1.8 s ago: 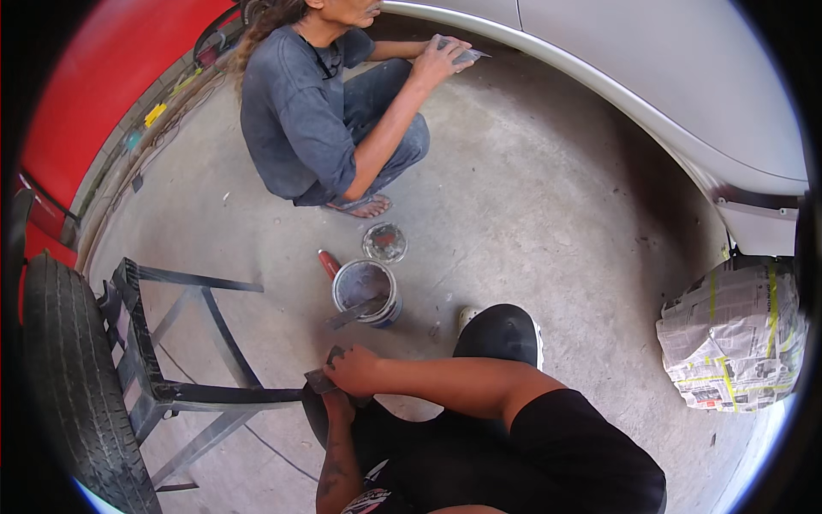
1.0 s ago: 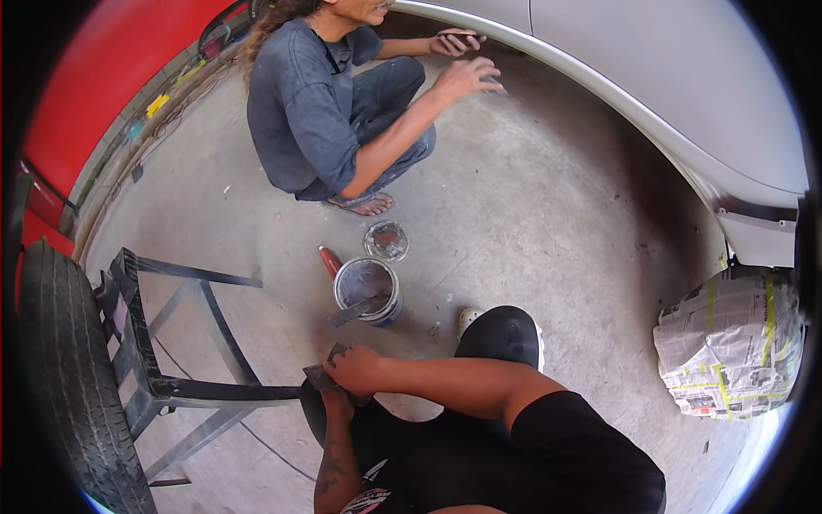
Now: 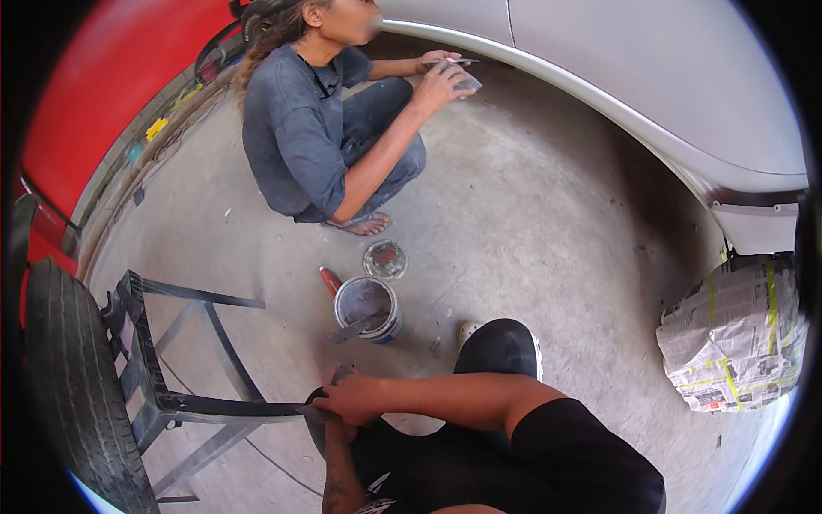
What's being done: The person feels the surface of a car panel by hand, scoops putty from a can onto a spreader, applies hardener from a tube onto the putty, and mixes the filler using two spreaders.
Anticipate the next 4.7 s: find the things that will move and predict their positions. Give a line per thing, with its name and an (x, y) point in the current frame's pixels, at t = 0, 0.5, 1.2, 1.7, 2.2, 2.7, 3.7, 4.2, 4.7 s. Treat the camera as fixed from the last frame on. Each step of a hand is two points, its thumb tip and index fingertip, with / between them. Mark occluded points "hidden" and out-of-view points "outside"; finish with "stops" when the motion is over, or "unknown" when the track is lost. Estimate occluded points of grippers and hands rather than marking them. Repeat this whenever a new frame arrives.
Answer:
blue-grey metal spreader: (308, 411) (294, 413) (291, 402) (291, 395) stops
dark brownish metal spreader: (340, 377) (310, 370) (298, 368) (292, 369) (289, 371) (287, 371) (286, 372) (285, 372) (294, 404)
left hand: (348, 392)/(330, 378) (334, 392)/(311, 372) (310, 385)/(287, 365) (302, 390)/(288, 372) (301, 392)/(288, 374) (300, 396)/(285, 377) (299, 398)/(281, 376) (303, 398)/(285, 381) (311, 396)/(291, 375)
right hand: (346, 415)/(321, 404) (326, 412)/(292, 399) (323, 411)/(283, 389) (317, 405)/(283, 377) stops

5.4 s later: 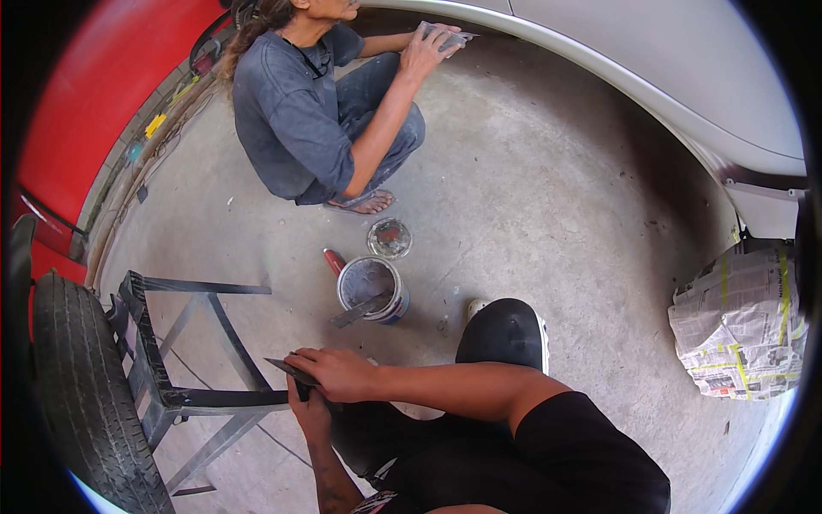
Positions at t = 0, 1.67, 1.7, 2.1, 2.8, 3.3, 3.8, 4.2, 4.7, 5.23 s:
blue-grey metal spreader: (292, 371) (289, 373) (289, 374) (291, 374) (289, 370) (289, 363) (294, 359) (293, 350) (293, 353) (286, 350)
right hand: (318, 383)/(290, 358) (313, 382)/(287, 358) (314, 382)/(288, 358) (313, 383)/(288, 359) (317, 382)/(286, 356) (316, 379)/(286, 353) (310, 373)/(285, 351) (308, 363)/(284, 338) stops

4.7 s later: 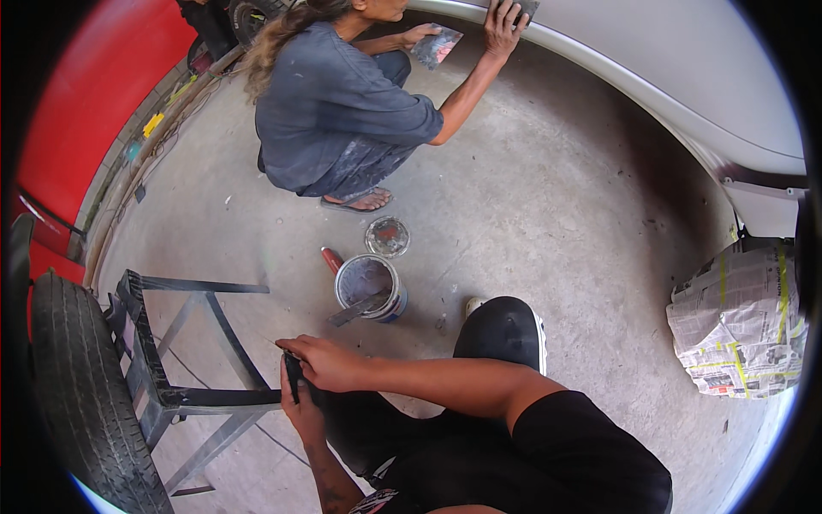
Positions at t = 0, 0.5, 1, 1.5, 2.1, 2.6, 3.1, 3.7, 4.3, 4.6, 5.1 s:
blue-grey metal spreader: (290, 352) (283, 349) (284, 350) (285, 350) (285, 352) (284, 357) (282, 366) (314, 445) (294, 354) (301, 334) (318, 379)
dark brownish metal spreader: (293, 378) (296, 380) (297, 380) (298, 381) (299, 383) (298, 387) (301, 395) (280, 377) (348, 406) (334, 430) (290, 433)
right hand: (305, 364)/(282, 341) (306, 366)/(283, 344) (307, 365)/(285, 344) (309, 367)/(285, 344) (309, 371)/(285, 345) (312, 373)/(285, 347) (307, 376)/(271, 360) (336, 443)/(301, 453) (314, 362)/(283, 347) (297, 326)/(297, 310) (323, 376)/(313, 367)

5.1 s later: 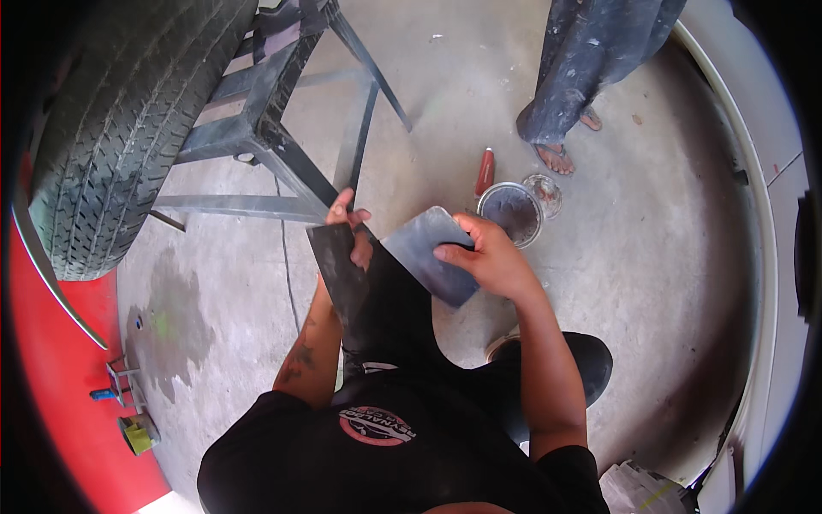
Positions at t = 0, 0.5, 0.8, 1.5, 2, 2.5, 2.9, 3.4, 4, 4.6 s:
blue-grey metal spreader: (430, 254) (517, 180) (510, 186) (473, 229) (407, 213) (474, 299) (487, 319) (482, 321) (450, 284) (436, 262)
dark brownish metal spreader: (339, 267) (429, 352) (421, 305) (457, 271) (440, 265) (529, 250) (538, 259) (526, 253) (480, 256) (471, 282)
left hand: (330, 207)/(355, 199) (446, 306)/(447, 307) (402, 272)/(417, 265) (448, 235)/(463, 219) (384, 183)/(404, 175) (468, 278)/(469, 268) (493, 296)/(491, 288) (488, 296)/(498, 278) (449, 249)/(442, 249) (428, 236)/(419, 231)
right hand: (439, 257)/(436, 240) (529, 180)/(532, 168) (527, 179)/(542, 162) (475, 196)/(462, 191) (431, 237)/(432, 222) (552, 220)/(497, 212) (563, 226)/(505, 222) (549, 218)/(492, 209) (500, 215)/(458, 200) (491, 225)/(433, 226)

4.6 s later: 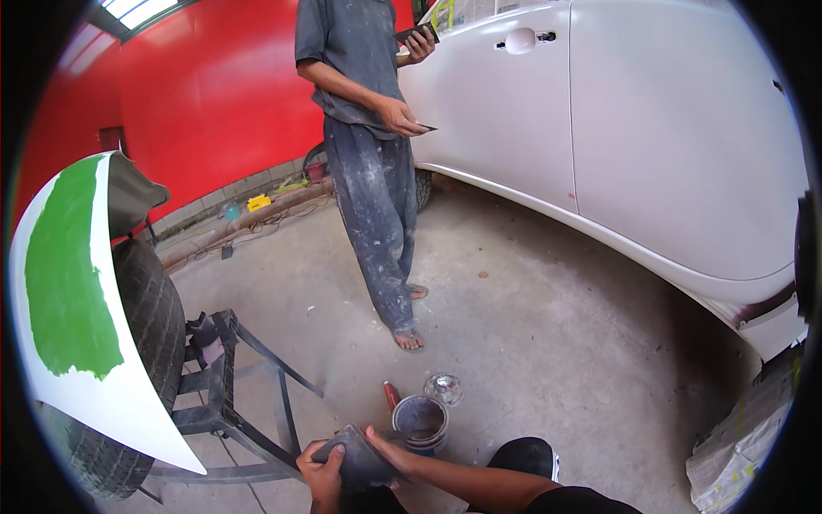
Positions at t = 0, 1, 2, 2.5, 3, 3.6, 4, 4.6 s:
blue-grey metal spreader: (356, 460) (324, 448) (333, 440) (353, 425) (354, 445) (354, 448) (367, 376) (334, 431)
dark brownish metal spreader: (383, 460) (373, 473) (373, 458) (397, 439) (393, 450) (390, 448) (398, 416) (377, 455)
left hand: (341, 447)/(336, 447) (300, 432)/(295, 433) (320, 455)/(323, 458) (334, 468)/(336, 473) (333, 465)/(334, 468) (336, 469)/(337, 467) outside/(346, 495) (316, 462)/(316, 459)
right hand: (367, 423)/(344, 441) (351, 446)/(346, 477) (348, 427)/(355, 430) (367, 418)/(374, 413) (363, 436)/(372, 428) (364, 440)/(369, 434) (398, 373)/(394, 376) (359, 423)/(364, 425)

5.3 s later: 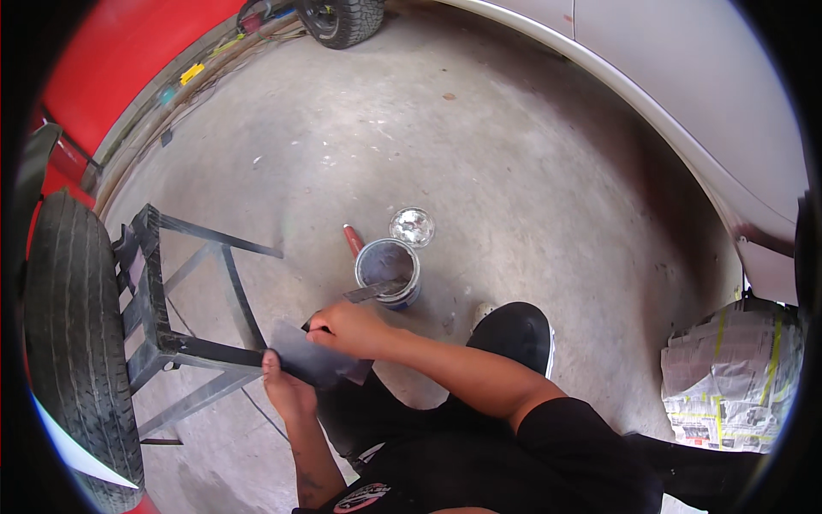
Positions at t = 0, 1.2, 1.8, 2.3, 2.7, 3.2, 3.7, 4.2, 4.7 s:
blue-grey metal spreader: (308, 356) (307, 421) (285, 371) (296, 385) (312, 352) stops
dark brownish metal spreader: (356, 369) (359, 377) (306, 367) (329, 348) (349, 397) (350, 385) stops
narrow putty knife: (372, 290) (372, 290) (372, 290) (372, 290) (372, 290) (354, 297) (391, 258) (373, 252) (378, 272)
left hand: (267, 352)/(274, 342) (290, 372)/(313, 384) (255, 358)/(278, 350) (274, 370)/(274, 352) (334, 380)/(337, 369) (330, 374)/(333, 365) stops
right hand: (312, 337)/(317, 331) (331, 358)/(323, 359) (319, 384)/(330, 372) (330, 346)/(310, 328) (352, 284)/(347, 259) (361, 314)/(358, 290) (397, 246)/(402, 243) (384, 233)/(387, 228) (385, 269)/(381, 264)

